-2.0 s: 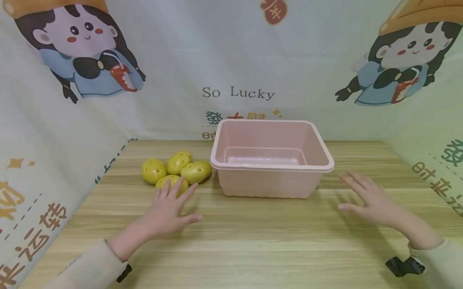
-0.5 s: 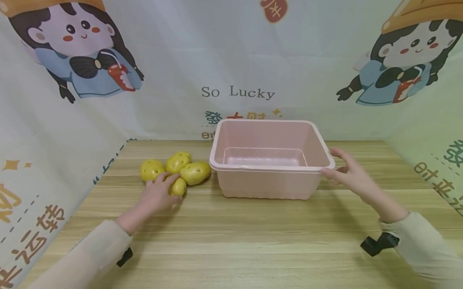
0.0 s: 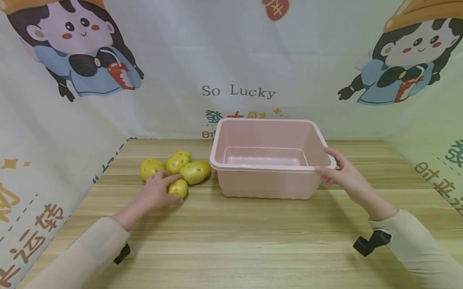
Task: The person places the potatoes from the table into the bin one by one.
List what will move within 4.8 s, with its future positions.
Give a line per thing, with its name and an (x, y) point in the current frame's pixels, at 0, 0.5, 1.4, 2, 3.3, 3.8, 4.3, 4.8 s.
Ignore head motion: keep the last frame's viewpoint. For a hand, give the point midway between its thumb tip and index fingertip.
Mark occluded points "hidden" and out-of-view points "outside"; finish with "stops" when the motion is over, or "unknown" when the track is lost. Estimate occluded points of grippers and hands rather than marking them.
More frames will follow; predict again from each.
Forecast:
yellow potato: (174, 189) (178, 193) (185, 193) (185, 176) (213, 131) (238, 126) (258, 131) (259, 132)
left hand: (180, 184) (183, 190) (186, 190) (186, 175) (211, 131) (233, 127) (251, 132) (253, 134)

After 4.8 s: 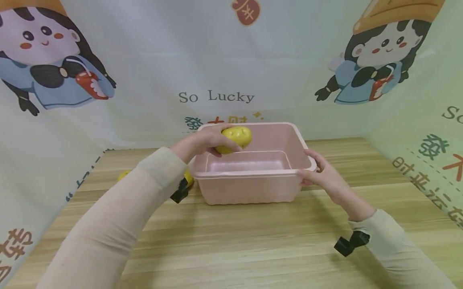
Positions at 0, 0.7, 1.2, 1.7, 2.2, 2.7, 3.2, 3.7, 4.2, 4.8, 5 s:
yellow potato: (234, 139) (235, 146) (266, 169) stops
yellow potato: (187, 180) (187, 180) (187, 180) (187, 180) (187, 180) (176, 182) (181, 180) (179, 180) (177, 179) (168, 168) (166, 164)
left hand: (234, 139) (232, 147) (221, 142) (183, 132) (176, 166) (178, 174) (183, 176) (183, 176) (180, 174) (172, 164) (171, 160)

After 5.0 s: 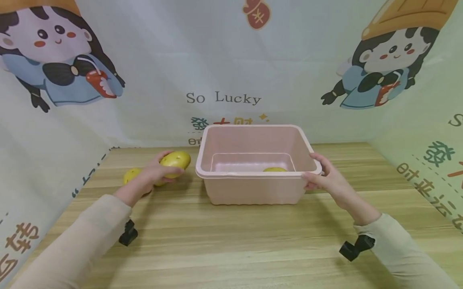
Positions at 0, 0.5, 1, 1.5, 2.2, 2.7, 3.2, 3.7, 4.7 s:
yellow potato: (174, 163) (174, 152) (177, 144) (191, 134) (219, 131) (232, 134) (248, 143) (257, 171) (257, 171)
left hand: (177, 160) (176, 149) (180, 140) (191, 132) (216, 131) (228, 133) (242, 140) (239, 134) (172, 139)

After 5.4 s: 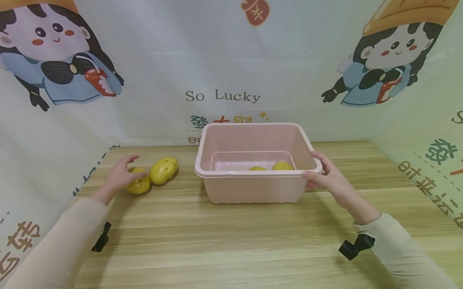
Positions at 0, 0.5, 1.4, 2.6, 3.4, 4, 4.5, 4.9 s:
yellow potato: (137, 181) (139, 181) (139, 179) (137, 172) (135, 160) (145, 147) (156, 135) (170, 130)
left hand: (145, 163) (146, 169) (148, 174) (146, 164) (143, 152) (153, 140) (164, 129) (177, 125)

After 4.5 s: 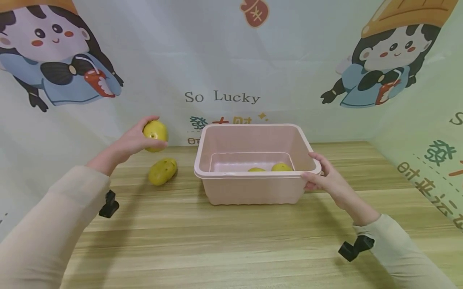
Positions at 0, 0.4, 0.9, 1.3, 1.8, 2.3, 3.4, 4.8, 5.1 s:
yellow potato: (156, 136) (170, 131) (189, 126) (204, 124) (218, 124) (229, 124) (233, 168) stops
left hand: (163, 130) (177, 126) (194, 122) (208, 120) (221, 119) (232, 120) (228, 112) (168, 148) (166, 152)

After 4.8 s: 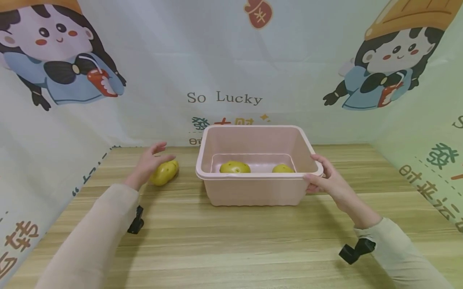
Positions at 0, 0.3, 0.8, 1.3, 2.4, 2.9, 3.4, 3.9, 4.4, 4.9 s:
yellow potato: (164, 172) (164, 172) (164, 172) (165, 171) (165, 168) (167, 161) (174, 151) (179, 138) (180, 133) (184, 128)
left hand: (169, 148) (168, 152) (164, 158) (165, 163) (167, 163) (169, 155) (176, 146) (181, 134) (182, 129) (186, 124)

